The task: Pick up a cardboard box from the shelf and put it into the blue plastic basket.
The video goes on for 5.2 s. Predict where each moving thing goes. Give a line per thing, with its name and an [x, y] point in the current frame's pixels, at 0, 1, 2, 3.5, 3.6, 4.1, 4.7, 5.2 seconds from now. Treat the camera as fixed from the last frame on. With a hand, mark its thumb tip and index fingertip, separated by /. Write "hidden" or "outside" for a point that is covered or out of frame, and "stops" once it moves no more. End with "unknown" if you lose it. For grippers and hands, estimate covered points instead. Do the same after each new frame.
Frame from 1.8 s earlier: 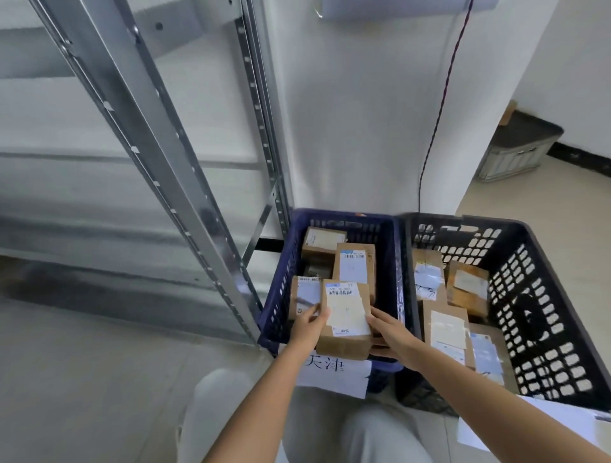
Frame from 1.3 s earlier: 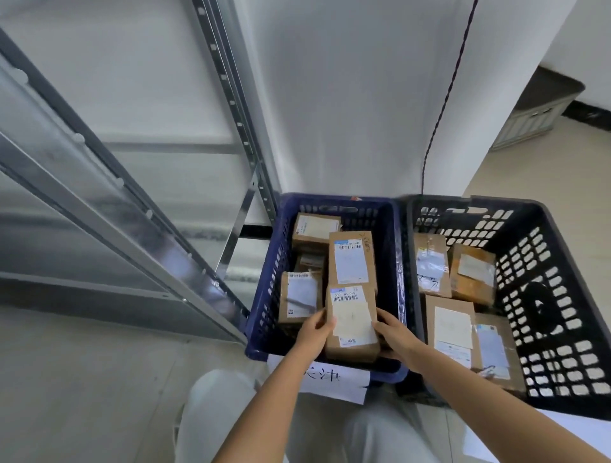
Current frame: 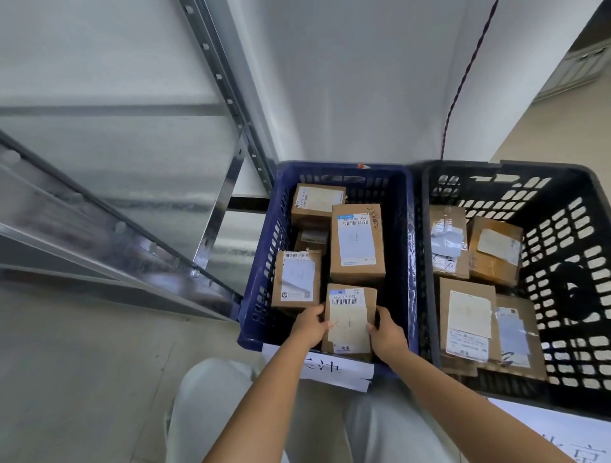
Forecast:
left hand: [330, 322]/[330, 308] [325, 300]/[314, 293] unknown
right hand: [370, 323]/[377, 306] [360, 296]/[386, 280] unknown

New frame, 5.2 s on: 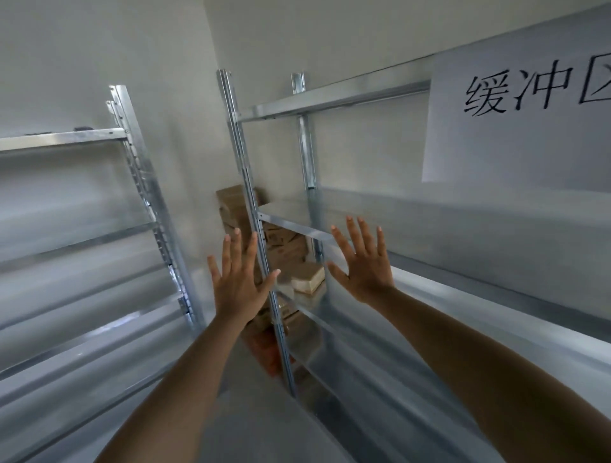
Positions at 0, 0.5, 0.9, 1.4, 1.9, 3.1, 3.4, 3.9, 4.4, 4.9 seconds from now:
small cardboard box with white label: [307, 278] [307, 278] [307, 278] [307, 278] [307, 278] [307, 278] [308, 275] [310, 268] [303, 261] [297, 257]
left hand: [277, 269]/[251, 234] [260, 251]/[244, 225] [269, 232]/[257, 210] [279, 210]/[272, 191] [274, 226]/[276, 208] [296, 268]/[295, 268] [297, 271]/[301, 274] [298, 265]/[303, 266] [293, 260]/[299, 252] [288, 246]/[294, 251]
right hand: [327, 260]/[336, 226] [288, 240]/[294, 215] [295, 218]/[302, 197] [298, 202]/[306, 183] [281, 223]/[286, 206] [310, 269]/[322, 270] [312, 275]/[319, 275] [312, 267]/[322, 269] [298, 261]/[317, 266] [303, 260]/[309, 256]

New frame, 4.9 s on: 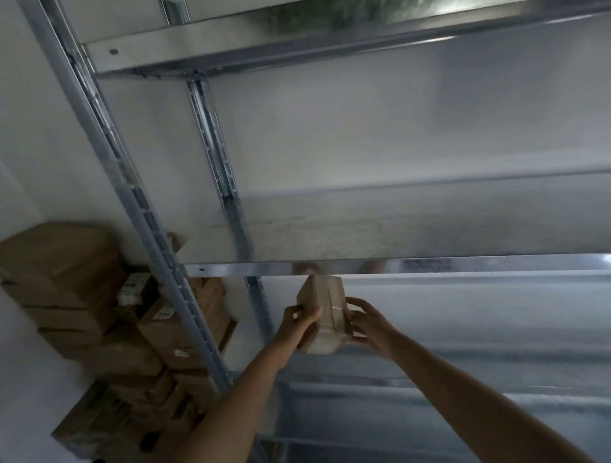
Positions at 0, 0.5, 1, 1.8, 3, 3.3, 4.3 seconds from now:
small cardboard box with white label: [323, 313] [315, 326] [308, 332] [363, 332] outside outside outside
left hand: [322, 306]/[307, 306] [303, 317]/[312, 326] [301, 332]/[297, 311] [345, 332]/[340, 310] outside outside outside
right hand: [343, 315]/[339, 304] [321, 323]/[326, 327] [305, 332]/[327, 328] [386, 325]/[383, 310] outside outside unknown

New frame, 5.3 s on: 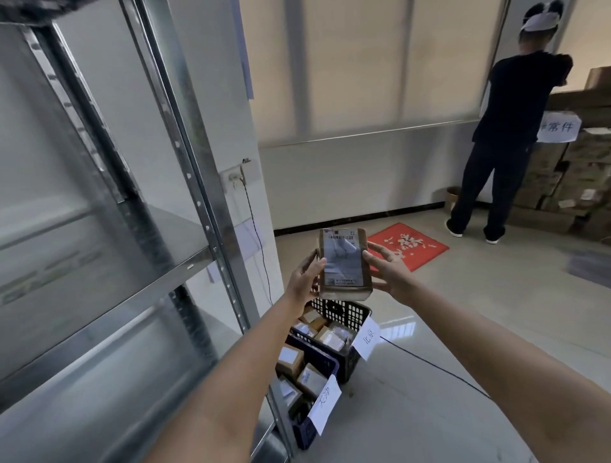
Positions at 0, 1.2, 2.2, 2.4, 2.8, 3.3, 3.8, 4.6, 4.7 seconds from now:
small cardboard box with white label: [344, 263] [306, 261] [285, 254] [295, 261] [334, 280] [317, 338] [301, 379] [262, 367] [261, 369]
left hand: [327, 263]/[327, 252] [297, 261]/[288, 258] [275, 256]/[270, 255] [288, 263]/[282, 261] [328, 283]/[318, 288] [310, 343]/[304, 345] [296, 386]/[290, 387] [256, 374]/[251, 373] [254, 376]/[250, 376]
right hand: [360, 254]/[362, 245] [314, 248]/[306, 247] [291, 241]/[284, 241] [301, 249]/[292, 248] [338, 266]/[328, 267] [319, 324]/[311, 325] [308, 371]/[303, 368] [269, 361]/[264, 357] [267, 361]/[262, 358]

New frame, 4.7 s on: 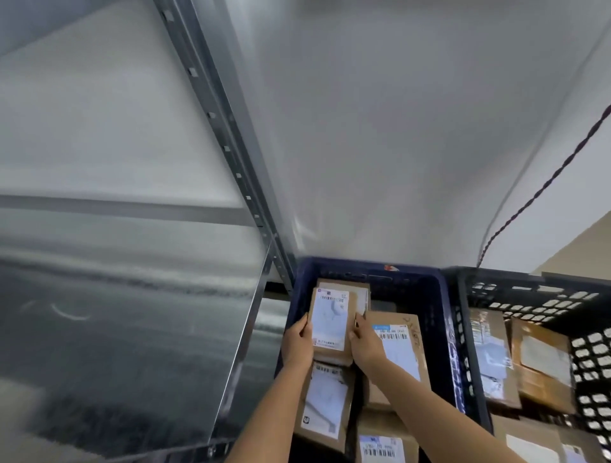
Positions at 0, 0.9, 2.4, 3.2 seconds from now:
small cardboard box with white label: [332, 323] [326, 320] [326, 355] [329, 355]
left hand: [309, 321]/[309, 309] [304, 324]/[304, 314] [297, 352]/[302, 356] [306, 348]/[321, 350]
right hand: [353, 328]/[357, 310] [349, 324]/[349, 305] [346, 354]/[346, 351] [345, 353]/[345, 342]

